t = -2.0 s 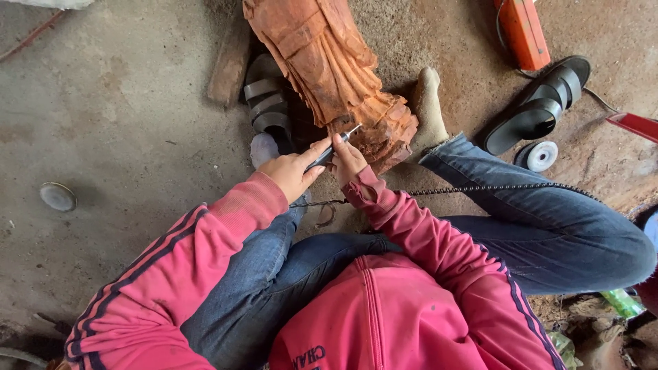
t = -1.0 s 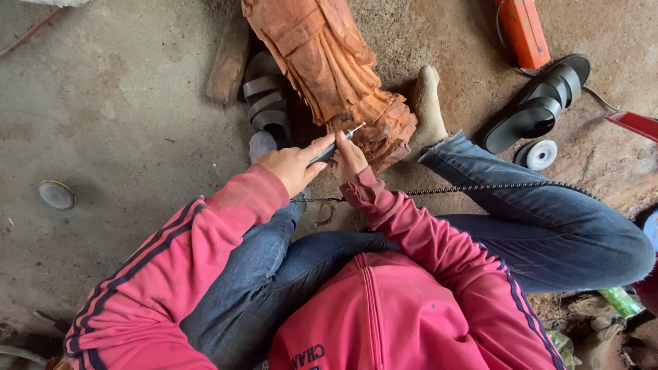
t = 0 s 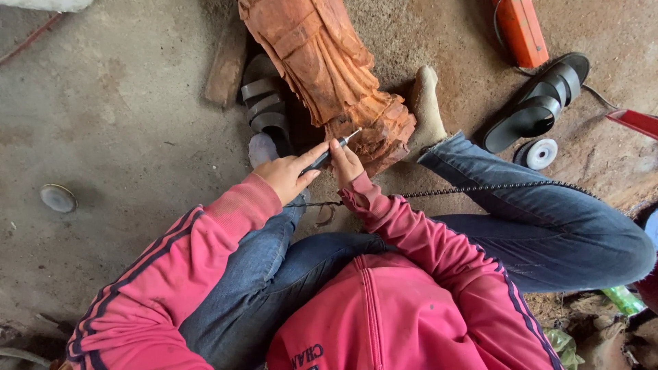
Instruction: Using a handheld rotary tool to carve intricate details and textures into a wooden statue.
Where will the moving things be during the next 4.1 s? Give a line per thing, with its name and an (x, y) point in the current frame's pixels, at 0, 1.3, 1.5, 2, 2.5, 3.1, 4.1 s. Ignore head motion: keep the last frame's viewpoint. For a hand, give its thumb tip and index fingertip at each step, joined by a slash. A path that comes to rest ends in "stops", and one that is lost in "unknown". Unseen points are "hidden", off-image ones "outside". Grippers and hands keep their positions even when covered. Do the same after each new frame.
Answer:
left hand: (314, 172)/(327, 143) (315, 165)/(329, 136) (317, 163)/(335, 134) stops
right hand: (333, 138)/(323, 148) (334, 131)/(325, 141) (341, 132)/(328, 138) (345, 131)/(333, 132) (346, 126)/(332, 126) (340, 129)/(329, 134) (343, 126)/(331, 127)

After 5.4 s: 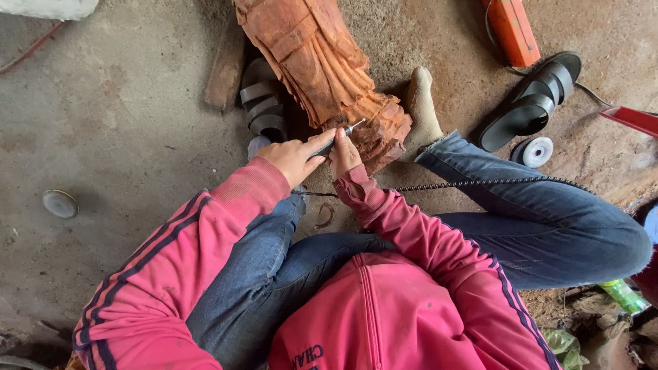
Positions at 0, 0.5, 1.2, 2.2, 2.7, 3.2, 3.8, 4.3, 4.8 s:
right hand: (341, 128)/(329, 131) (342, 122)/(328, 124) (338, 125)/(326, 127) (335, 125)/(322, 127) (330, 124)/(318, 129) stops

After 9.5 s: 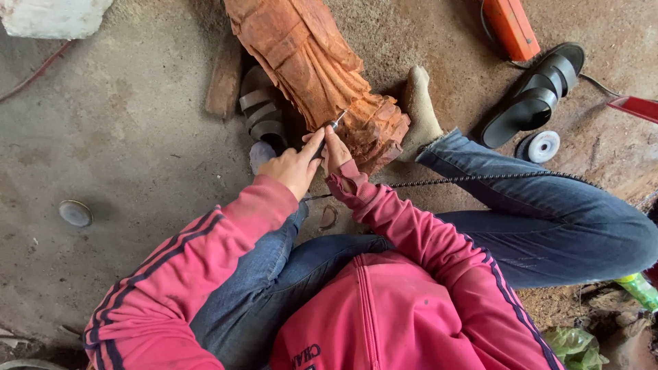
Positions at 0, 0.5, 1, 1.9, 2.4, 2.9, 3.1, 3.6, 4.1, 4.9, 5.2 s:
black handheld rotary carving tool: (320, 148) (320, 148) (320, 147) (319, 149) (349, 176) (417, 181) (381, 191) (370, 177) (421, 100) stops
left hand: (315, 161)/(321, 129) (314, 160)/(325, 129) (314, 160)/(324, 128) (313, 163)/(321, 129) (319, 176)/(318, 142) (323, 194)/(359, 171) (332, 211)/(347, 178) (360, 191)/(348, 174) (433, 106)/(419, 99) (435, 98)/(425, 94) (436, 98)/(424, 91)
right hand: (327, 125)/(316, 126) (332, 127)/(321, 127) (329, 128)/(322, 125) (327, 128)/(318, 128) (360, 147)/(347, 154) (434, 145)/(413, 161) (390, 157)/(371, 168) (356, 160)/(347, 154) (383, 83)/(394, 85) (381, 82)/(391, 83) (379, 80)/(389, 82)

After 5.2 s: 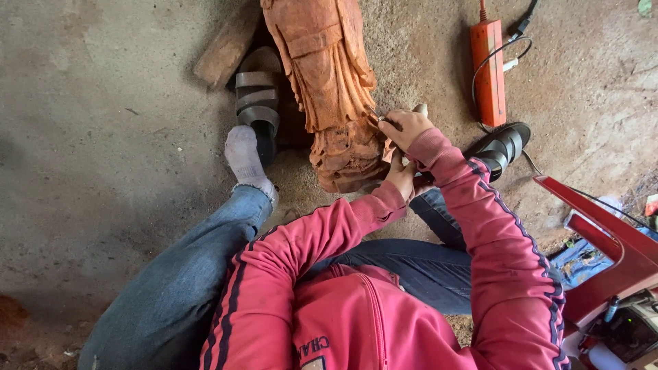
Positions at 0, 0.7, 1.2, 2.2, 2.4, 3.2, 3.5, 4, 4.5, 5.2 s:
right hand: (380, 125)/(386, 129) (379, 125)/(387, 128) (381, 123)/(389, 128) (383, 125)/(388, 125) (384, 124)/(392, 127) (380, 122)/(385, 126) (376, 122)/(382, 119) stops

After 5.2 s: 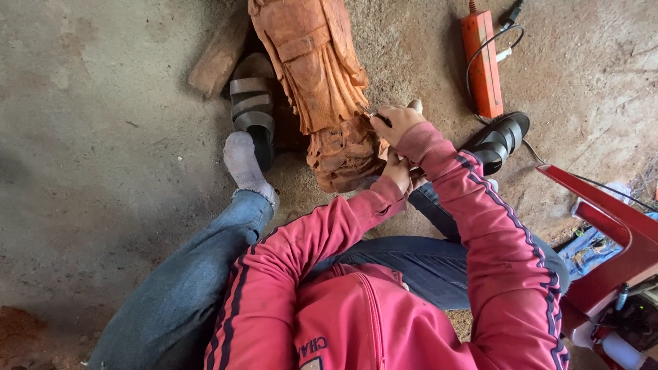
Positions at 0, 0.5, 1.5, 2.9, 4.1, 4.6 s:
black handheld rotary carving tool: (400, 146) (400, 146) (386, 126) stops
left hand: (409, 158)/(400, 144) (407, 160)/(402, 147) (398, 139)/(383, 122) (393, 143)/(383, 126) (409, 141)/(397, 125) (397, 143)/(388, 128)
right hand: (369, 122)/(375, 116) (373, 123)/(377, 117) (358, 102)/(372, 106) stops

